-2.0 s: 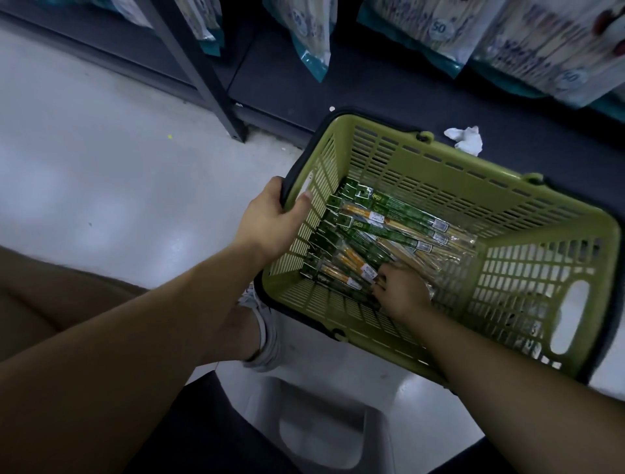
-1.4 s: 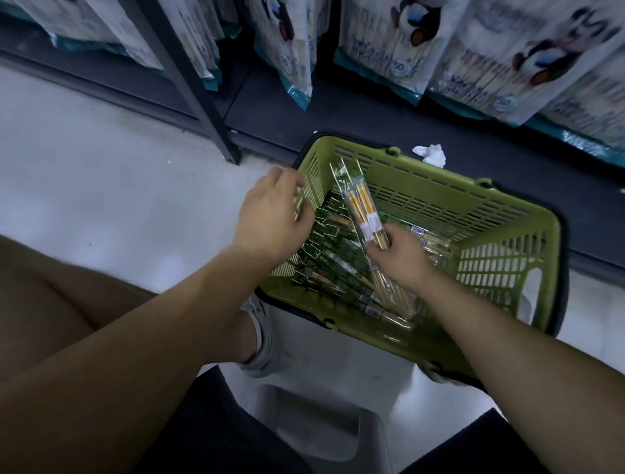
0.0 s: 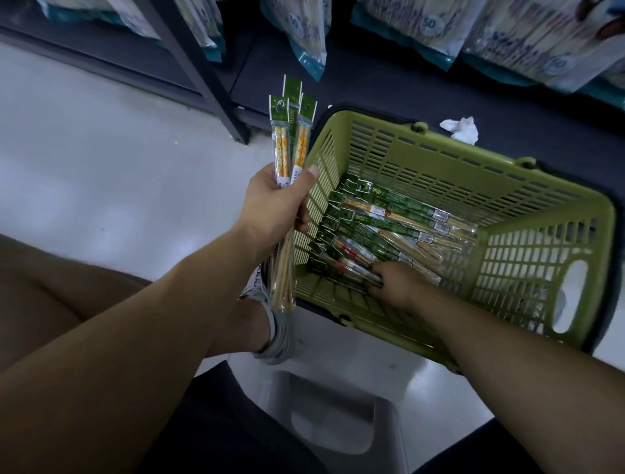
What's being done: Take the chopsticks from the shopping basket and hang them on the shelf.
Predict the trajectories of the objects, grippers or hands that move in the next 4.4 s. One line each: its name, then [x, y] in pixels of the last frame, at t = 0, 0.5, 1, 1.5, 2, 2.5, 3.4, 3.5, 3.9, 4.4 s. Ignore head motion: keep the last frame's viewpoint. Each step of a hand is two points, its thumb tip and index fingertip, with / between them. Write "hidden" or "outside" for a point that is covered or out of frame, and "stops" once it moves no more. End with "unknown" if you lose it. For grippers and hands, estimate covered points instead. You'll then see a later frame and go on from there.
bunch of green-topped chopstick packs: [287, 191] [300, 200] [311, 189] [298, 183] [300, 180] [301, 186] outside outside hidden hidden
left hand: [313, 169]/[300, 180] [342, 177]/[324, 188] [329, 164]/[320, 168] [322, 162]/[308, 165] [325, 163]/[315, 166] [322, 164]/[312, 166] outside outside unknown
right hand: [368, 289]/[370, 280] [364, 214]/[365, 209] [330, 199]/[336, 183] [373, 267]/[383, 234] [368, 278]/[377, 267] [381, 260]/[381, 254] outside unknown

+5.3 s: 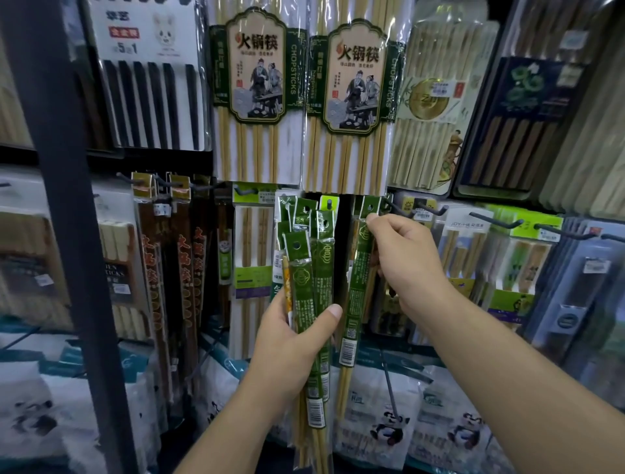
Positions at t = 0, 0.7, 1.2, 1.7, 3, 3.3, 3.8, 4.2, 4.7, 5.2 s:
bunch of green-topped chopstick packs: [311, 327] [310, 326] [313, 334] [305, 329] [308, 335] [309, 335] [297, 326] [298, 329] stops
green-backed chopstick pack: [355, 298] [356, 277] [361, 241] hidden hidden hidden hidden hidden hidden hidden
green-backed chopstick pack: hidden hidden [335, 319] [354, 305] [348, 289] [348, 289] [348, 289] [348, 289] [348, 289] hidden
green-backed chopstick pack: hidden hidden hidden hidden [323, 315] [329, 310] [370, 306] [364, 311] [366, 311] [353, 274]
left hand: [337, 306]/[321, 285] [342, 310]/[323, 287] [351, 317]/[331, 286] [336, 304]/[325, 297] [345, 315]/[330, 292] [347, 311]/[326, 287] [321, 304]/[315, 307] [321, 304]/[314, 306] [325, 304]/[320, 308] [329, 308]/[323, 303]
right hand: [373, 213]/[382, 247] [368, 214]/[376, 249] [339, 254]/[339, 279] [368, 223]/[357, 232] [326, 264]/[333, 268] [326, 274]/[330, 272] [370, 214]/[357, 235] [368, 220]/[366, 254] [372, 215]/[391, 257] [340, 260]/[339, 280]

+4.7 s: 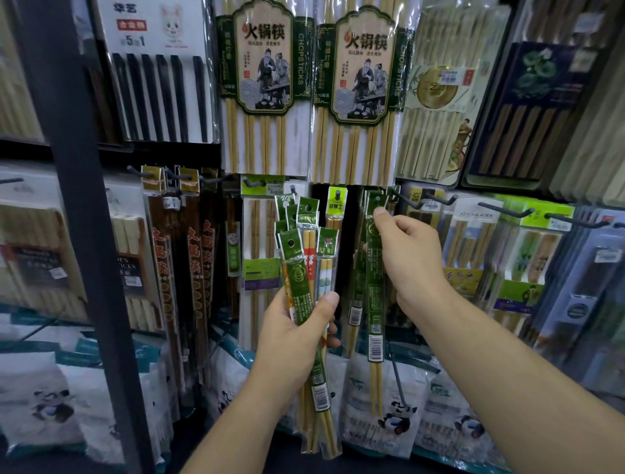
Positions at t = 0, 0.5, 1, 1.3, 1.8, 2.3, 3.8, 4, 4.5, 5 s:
green-backed chopstick pack: [375, 301] [362, 264] hidden hidden hidden hidden hidden hidden hidden hidden
chopstick pack with blue band: [322, 318] [326, 322] [359, 292] [367, 295] [365, 281] [366, 241] hidden hidden hidden hidden
chopstick pack with orange pattern: hidden hidden hidden hidden hidden [327, 311] [363, 282] [361, 271] [361, 271] hidden
green-backed chopstick pack: hidden hidden [309, 338] [311, 339] [310, 340] [316, 345] [308, 343] [308, 348] [323, 346] [364, 295]
left hand: [334, 294]/[330, 298] [339, 298]/[333, 293] [330, 295]/[325, 297] [329, 294]/[329, 304] [333, 293]/[330, 304] [342, 301]/[339, 301] [331, 296]/[324, 301] [313, 284]/[323, 307] [331, 286]/[334, 299] [325, 289]/[322, 310]
right hand: [381, 206]/[400, 247] [349, 251]/[348, 271] [375, 225]/[369, 231] [379, 212]/[367, 230] [373, 217]/[371, 243] [330, 251]/[331, 260] [376, 212]/[377, 232] [369, 232]/[372, 246] [338, 254]/[336, 267] [382, 206]/[375, 231]

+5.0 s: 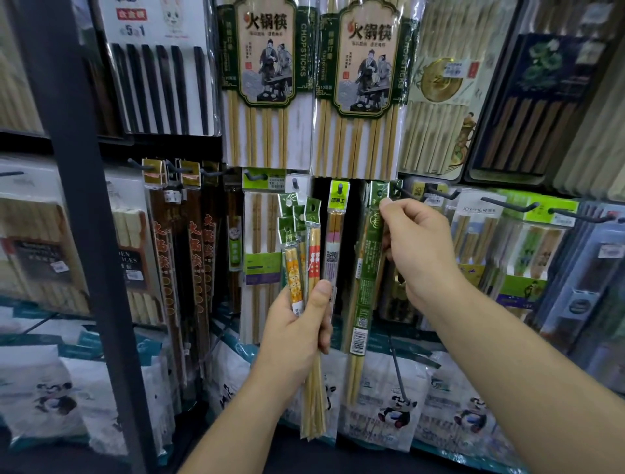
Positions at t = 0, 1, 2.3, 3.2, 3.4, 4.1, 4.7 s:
bunch of green-topped chopstick packs: [307, 313] [310, 313] [307, 315] [308, 316] [314, 317] [312, 317] [312, 324]
green-backed chopstick pack: [366, 288] [358, 278] [358, 278] hidden hidden hidden hidden
chopstick pack with red band: [313, 313] [321, 311] [373, 295] [364, 271] [364, 273] hidden hidden
chopstick pack with orange pattern: hidden hidden hidden hidden [321, 320] [370, 292] [363, 275]
left hand: [328, 283]/[323, 304] [329, 282]/[332, 296] [328, 285]/[327, 305] [317, 282]/[321, 291] [326, 281]/[334, 295] [322, 286]/[337, 287] [322, 287]/[328, 297]
right hand: [385, 200]/[377, 225] [361, 218]/[361, 240] [385, 197]/[376, 227] [372, 205]/[384, 233] [358, 227]/[358, 247] [383, 199]/[381, 230] [377, 214]/[366, 234]

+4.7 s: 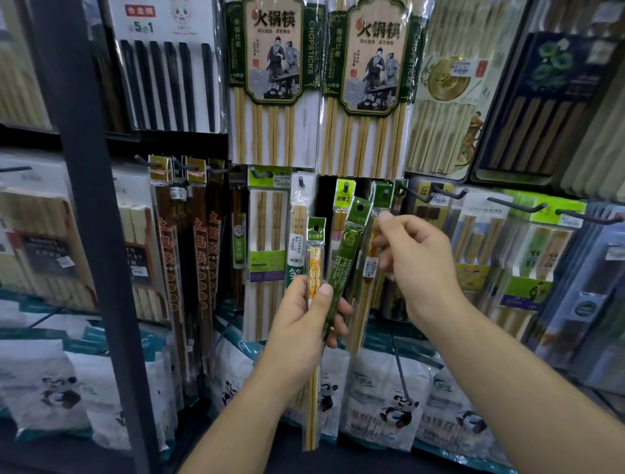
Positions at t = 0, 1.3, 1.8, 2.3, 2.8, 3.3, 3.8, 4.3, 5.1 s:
green-backed chopstick pack: [333, 293] [364, 277] hidden hidden hidden hidden hidden hidden hidden
chopstick pack with orange pattern: [313, 330] [327, 328] [366, 286] [372, 286] [372, 286] [375, 261] [374, 263] [371, 271] [371, 255]
left hand: [327, 285]/[332, 296] [330, 288]/[358, 288] [358, 291]/[361, 278] [365, 294]/[366, 287] [364, 295]/[365, 286] [385, 262]/[365, 236] [380, 235]/[359, 226] [376, 202]/[374, 195] [368, 232]/[360, 227]
right hand: [383, 212]/[372, 233] [369, 227]/[365, 245] [394, 198]/[388, 220] [393, 195]/[390, 220] [395, 197]/[391, 224] [391, 249]/[381, 238] [391, 244]/[380, 228] [388, 210]/[374, 198] [383, 238]/[372, 225]

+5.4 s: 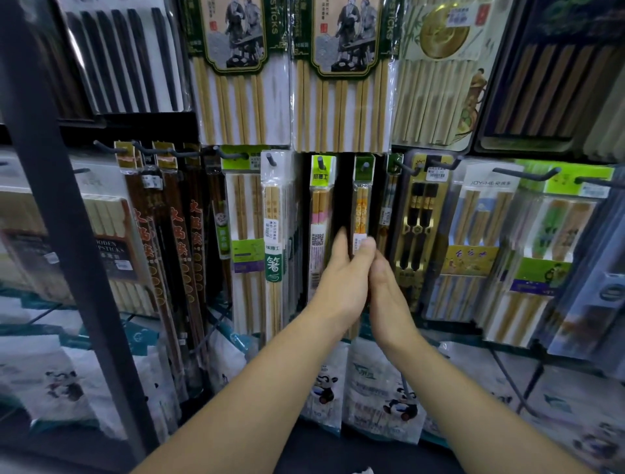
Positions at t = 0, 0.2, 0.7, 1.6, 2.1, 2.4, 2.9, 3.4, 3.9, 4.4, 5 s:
left hand: [367, 234]/[342, 221] [365, 338]/[340, 299] outside outside outside outside outside outside outside outside outside
right hand: [380, 256]/[370, 240] [382, 351]/[359, 347] outside outside outside outside outside outside outside outside outside

